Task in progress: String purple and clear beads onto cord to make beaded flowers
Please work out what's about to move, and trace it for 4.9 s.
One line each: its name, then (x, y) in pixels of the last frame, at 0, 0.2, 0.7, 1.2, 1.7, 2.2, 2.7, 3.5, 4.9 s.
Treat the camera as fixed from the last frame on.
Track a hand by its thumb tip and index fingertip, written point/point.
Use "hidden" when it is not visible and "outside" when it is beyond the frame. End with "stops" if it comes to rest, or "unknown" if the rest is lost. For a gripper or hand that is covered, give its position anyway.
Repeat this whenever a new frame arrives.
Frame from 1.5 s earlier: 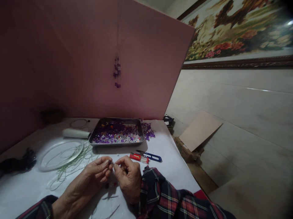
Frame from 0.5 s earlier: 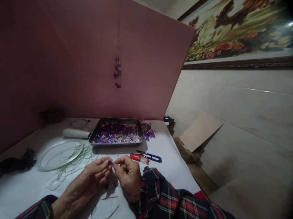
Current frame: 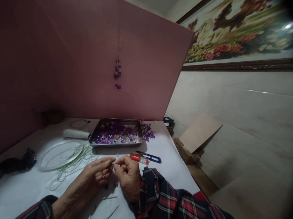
left hand: (111, 163)/(114, 161) (113, 161)/(110, 167) (113, 159)/(111, 164) (113, 159)/(111, 164) (113, 166)/(113, 160) (113, 165)/(111, 160) (113, 165)/(111, 162) (114, 164)/(112, 163) (114, 165)/(110, 169)

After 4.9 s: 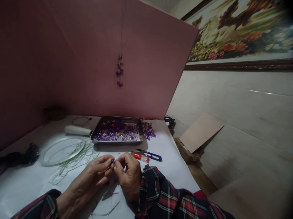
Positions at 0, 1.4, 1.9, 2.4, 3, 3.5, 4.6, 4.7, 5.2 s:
left hand: (115, 162)/(111, 165) (115, 165)/(114, 157) (115, 164)/(115, 157) (115, 164)/(114, 158) (115, 165)/(114, 160) stops

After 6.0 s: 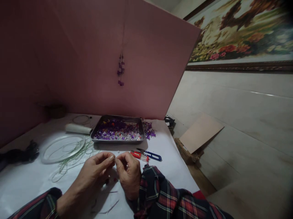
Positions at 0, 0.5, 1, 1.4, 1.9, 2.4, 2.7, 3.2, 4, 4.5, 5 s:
left hand: (116, 156)/(113, 162) (116, 155)/(113, 161) (115, 160)/(115, 156) (115, 161)/(114, 159) stops

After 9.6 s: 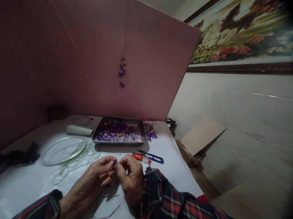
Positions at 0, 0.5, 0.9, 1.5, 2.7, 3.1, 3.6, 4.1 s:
thin beading cord: (117, 163) (117, 164) (116, 164) (116, 168) (109, 170) (113, 173) (114, 166) (114, 162)
left hand: (117, 165)/(116, 162) (116, 166)/(117, 163) (116, 164)/(116, 162) (112, 160)/(110, 156) (103, 153)/(100, 152) (103, 154)/(102, 151) (114, 160)/(114, 161) (116, 158)/(113, 162)
right hand: (119, 164)/(118, 172) (119, 164)/(119, 171) (118, 165)/(118, 168) (123, 158)/(119, 163) (116, 171)/(116, 171) (122, 166)/(119, 166) (119, 164)/(117, 168) (121, 164)/(118, 159)

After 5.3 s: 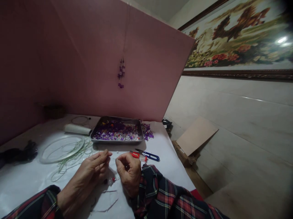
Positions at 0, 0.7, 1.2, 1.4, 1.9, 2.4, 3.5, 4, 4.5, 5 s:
left hand: (112, 153)/(111, 156) (113, 163)/(113, 157) (113, 163)/(114, 157) (113, 162)/(115, 157) (114, 162)/(115, 158) (116, 161)/(117, 159) (116, 161)/(115, 161) (117, 161)/(116, 162) (116, 159)/(115, 161) (116, 161)/(115, 162)

